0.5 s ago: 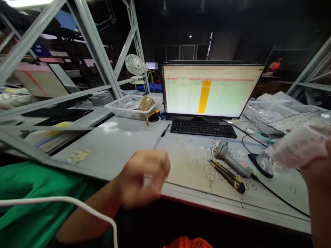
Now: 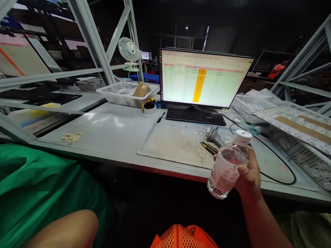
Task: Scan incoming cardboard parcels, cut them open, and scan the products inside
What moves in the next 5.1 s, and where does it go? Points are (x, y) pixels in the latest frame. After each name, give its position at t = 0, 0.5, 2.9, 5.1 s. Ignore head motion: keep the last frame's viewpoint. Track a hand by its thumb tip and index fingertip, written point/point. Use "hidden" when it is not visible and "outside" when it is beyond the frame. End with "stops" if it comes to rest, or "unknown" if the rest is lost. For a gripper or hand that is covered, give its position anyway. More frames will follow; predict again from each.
clear plastic water bottle: (229, 167) (197, 227) (197, 187) (234, 126)
white bottle cap: (243, 136) (171, 224) (187, 165) (159, 141)
right hand: (237, 164)/(236, 145) (199, 216)/(176, 220) (206, 182)/(178, 190) unknown

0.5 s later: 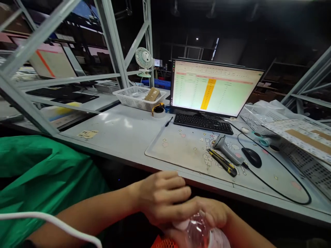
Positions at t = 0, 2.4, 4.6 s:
clear plastic water bottle: (203, 233) (204, 193) (249, 134)
white bottle cap: (182, 222) (198, 167) (168, 143)
left hand: (192, 236)/(190, 207) (199, 179)/(196, 168) (171, 142)/(170, 143)
right hand: (208, 220)/(182, 223) (215, 187)/(185, 193) unknown

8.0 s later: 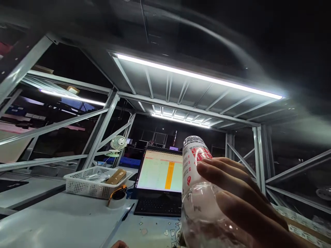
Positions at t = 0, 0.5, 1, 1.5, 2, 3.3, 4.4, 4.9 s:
clear plastic water bottle: (203, 193) (193, 220) (189, 234) (186, 242) outside hidden hidden hidden
white bottle cap: hidden (130, 239) (153, 241) (172, 228) outside outside hidden hidden

